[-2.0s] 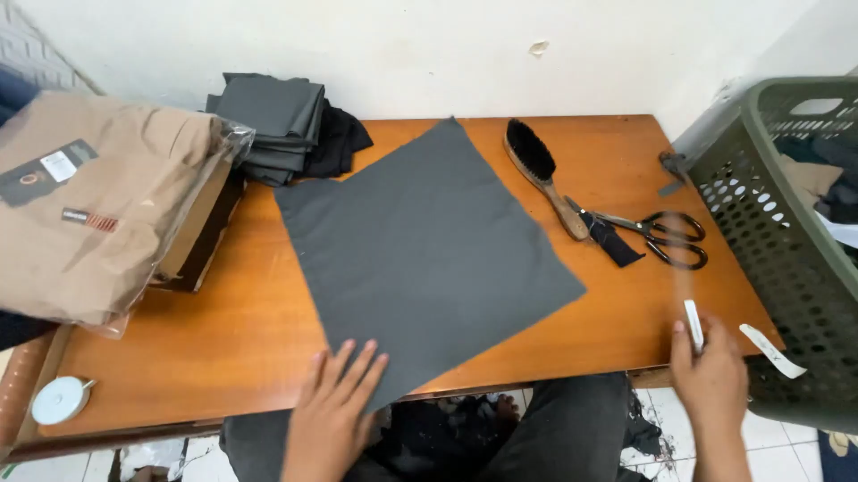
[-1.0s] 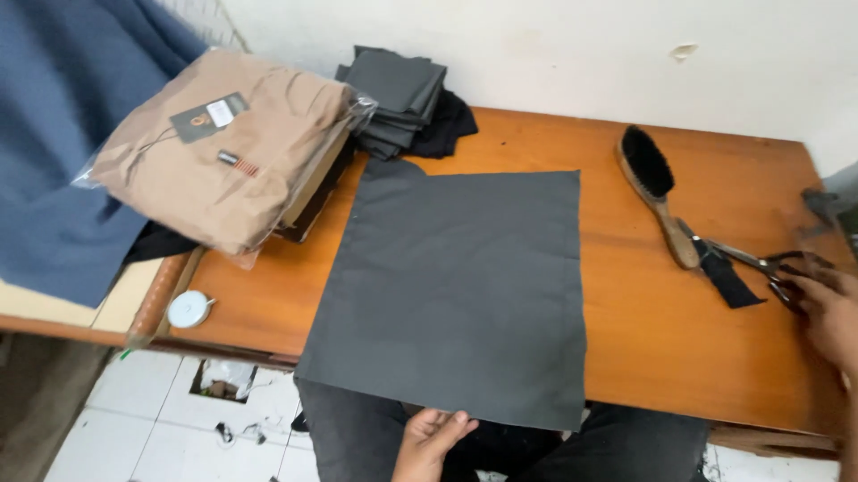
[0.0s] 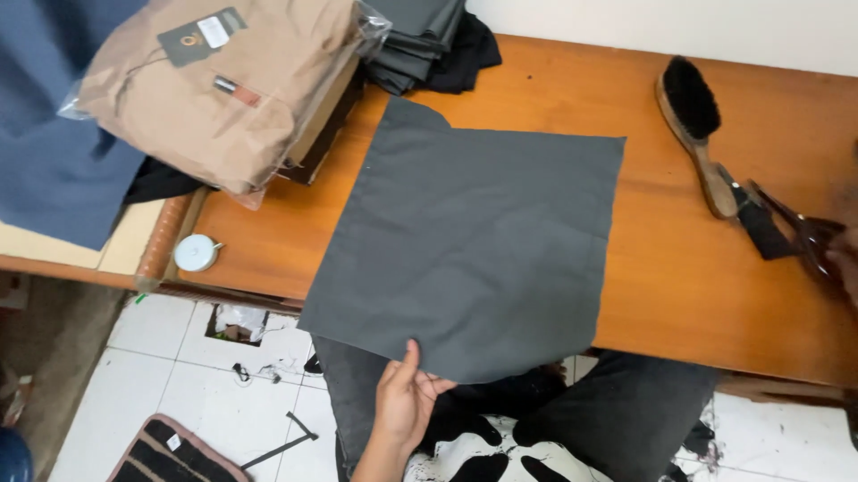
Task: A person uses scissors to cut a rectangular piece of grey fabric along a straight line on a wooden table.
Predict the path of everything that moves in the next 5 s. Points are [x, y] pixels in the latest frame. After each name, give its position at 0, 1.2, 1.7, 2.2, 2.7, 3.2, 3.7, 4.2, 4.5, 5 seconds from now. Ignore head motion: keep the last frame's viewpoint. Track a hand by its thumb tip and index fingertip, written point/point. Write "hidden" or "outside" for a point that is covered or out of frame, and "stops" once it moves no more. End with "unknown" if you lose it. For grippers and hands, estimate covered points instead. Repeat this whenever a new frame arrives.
grey fabric piece: [469, 248] [465, 253] [467, 270] [470, 272] [447, 259] [452, 246] [468, 208] [472, 227] stops
large black-handled scissors: [804, 234] outside [732, 213] [687, 268] [668, 408] [613, 442] [621, 439] [631, 448] [626, 458] outside
left hand: [409, 342]/[424, 371] [488, 373]/[509, 355] [495, 391]/[508, 378] [407, 355]/[413, 336] [325, 306]/[310, 278] [391, 366]/[357, 344] [502, 221]/[497, 177] [505, 246]/[488, 198] [517, 408]/[522, 421] [532, 373]/[531, 363]
right hand: [826, 248]/[821, 251] outside [730, 232]/[720, 189] [641, 276]/[672, 253] [650, 416]/[674, 371] [624, 450]/[600, 410] [628, 431]/[619, 415] [636, 444]/[616, 424] [620, 453]/[605, 436] outside/[584, 462]

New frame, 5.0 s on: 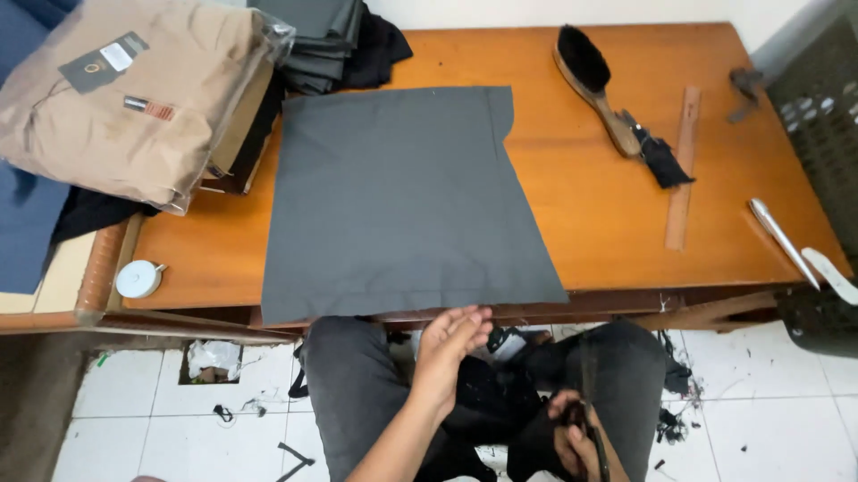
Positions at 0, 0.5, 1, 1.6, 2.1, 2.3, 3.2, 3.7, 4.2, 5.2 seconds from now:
large black-handled scissors: [590, 415] [548, 392] [544, 385] [551, 376] [551, 377] [551, 375] stops
left hand: [478, 321]/[479, 314] [504, 295]/[515, 305] [508, 310]/[518, 316] [517, 320]/[525, 325] [524, 308]/[526, 317] [526, 309]/[527, 319] stops
right hand: [572, 422]/[557, 407] [533, 391]/[518, 386] [527, 383]/[515, 368] [527, 365]/[521, 369] [529, 369]/[522, 369] [534, 365]/[523, 372] [533, 358]/[528, 379] [530, 363]/[527, 383] [539, 358]/[527, 382] [542, 355]/[526, 384]

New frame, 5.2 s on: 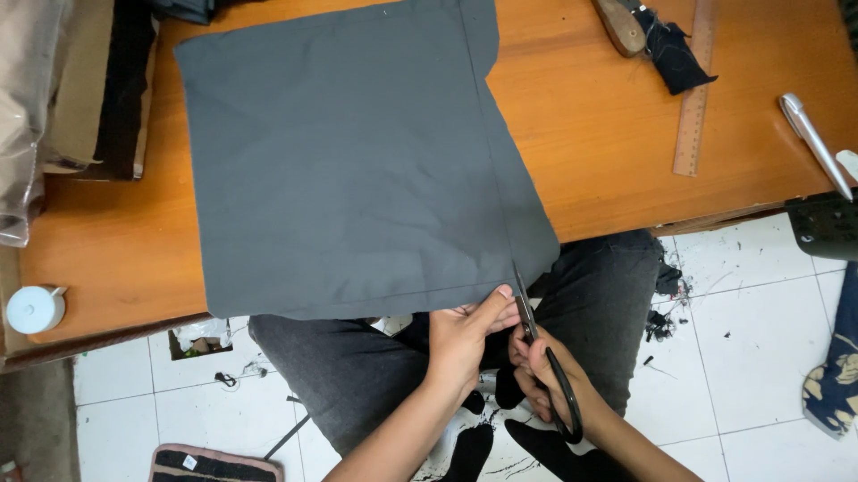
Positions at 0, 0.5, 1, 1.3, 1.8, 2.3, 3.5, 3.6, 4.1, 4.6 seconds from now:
left hand: [508, 289]/[511, 295] [509, 290]/[513, 297] [509, 293]/[512, 296] [511, 294]/[512, 297] [512, 297]/[513, 301] [511, 297]/[513, 300] [516, 306]/[518, 310] stops

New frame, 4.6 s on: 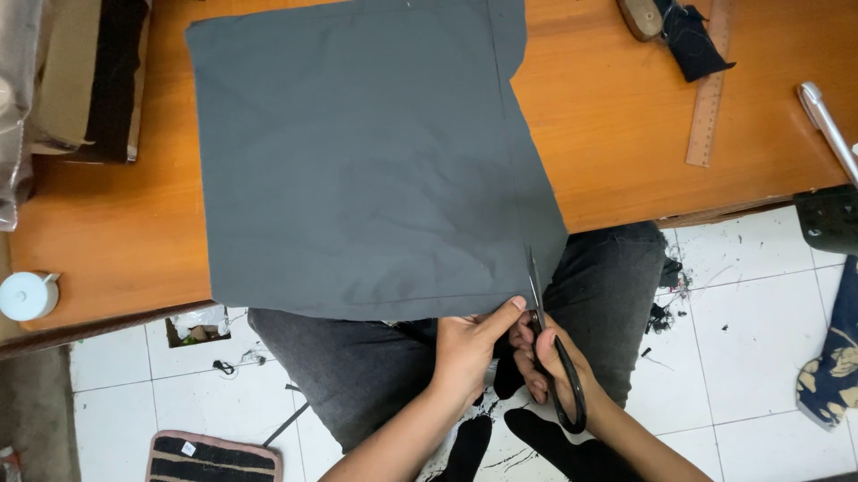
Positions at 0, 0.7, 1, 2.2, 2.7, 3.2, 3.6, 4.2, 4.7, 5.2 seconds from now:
left hand: [523, 302]/[523, 305] [524, 306]/[527, 315] [524, 306]/[525, 310] [526, 311]/[528, 328] [526, 313]/[526, 323] [526, 316]/[525, 326] [524, 318]/[521, 329] [524, 318]/[524, 331] [524, 317]/[525, 325] [524, 318]/[521, 324]
right hand: [543, 331]/[521, 347] [548, 329]/[504, 335] [545, 328]/[502, 334] [545, 329]/[509, 345] [543, 330]/[506, 339] [542, 331]/[520, 351] [545, 331]/[519, 348] [544, 333]/[523, 348] [543, 328]/[514, 346] [542, 328]/[512, 344]

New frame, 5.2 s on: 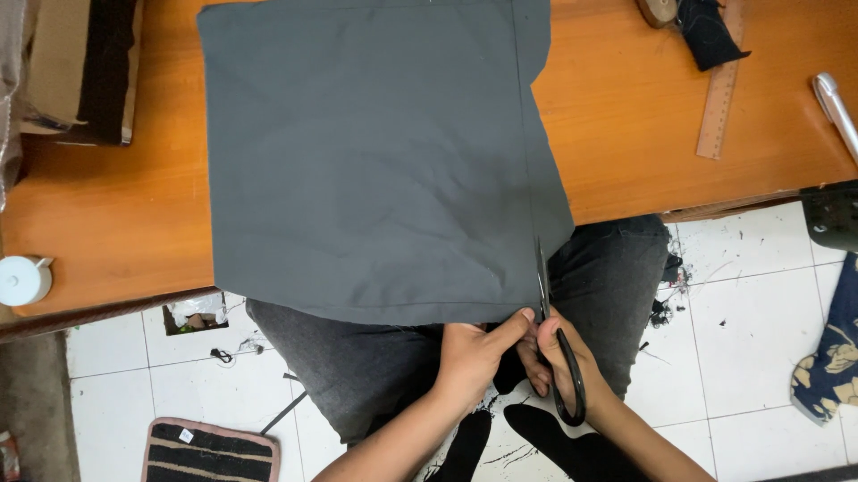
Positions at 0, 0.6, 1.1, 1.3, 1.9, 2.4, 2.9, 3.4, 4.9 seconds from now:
right hand: [547, 322]/[515, 337] [546, 320]/[514, 338] [543, 318]/[526, 346] [546, 320]/[516, 339] [548, 323]/[514, 338] [547, 318]/[509, 330] [545, 318]/[526, 351] [547, 321]/[524, 346] [550, 318]/[530, 349]

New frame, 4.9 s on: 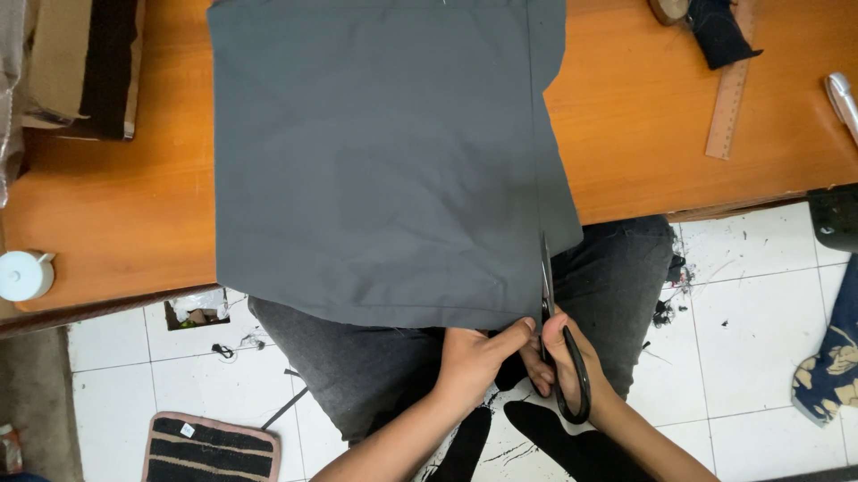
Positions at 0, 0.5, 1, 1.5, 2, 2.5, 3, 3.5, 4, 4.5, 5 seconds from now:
left hand: [530, 320]/[522, 329] [529, 320]/[519, 326] [528, 323]/[519, 333] [504, 304]/[471, 320] [498, 275]/[501, 283] [528, 311]/[521, 308] [531, 314]/[523, 309] [529, 314]/[521, 311] [529, 314]/[520, 312] stops
right hand: [555, 318]/[534, 349] [552, 317]/[534, 357] [560, 316]/[534, 353] [564, 311]/[525, 326] [566, 307]/[524, 319] [560, 312]/[519, 328] [561, 310]/[526, 342] [561, 308]/[533, 354] [563, 309]/[536, 362] [568, 311]/[517, 338] [564, 309]/[528, 347]

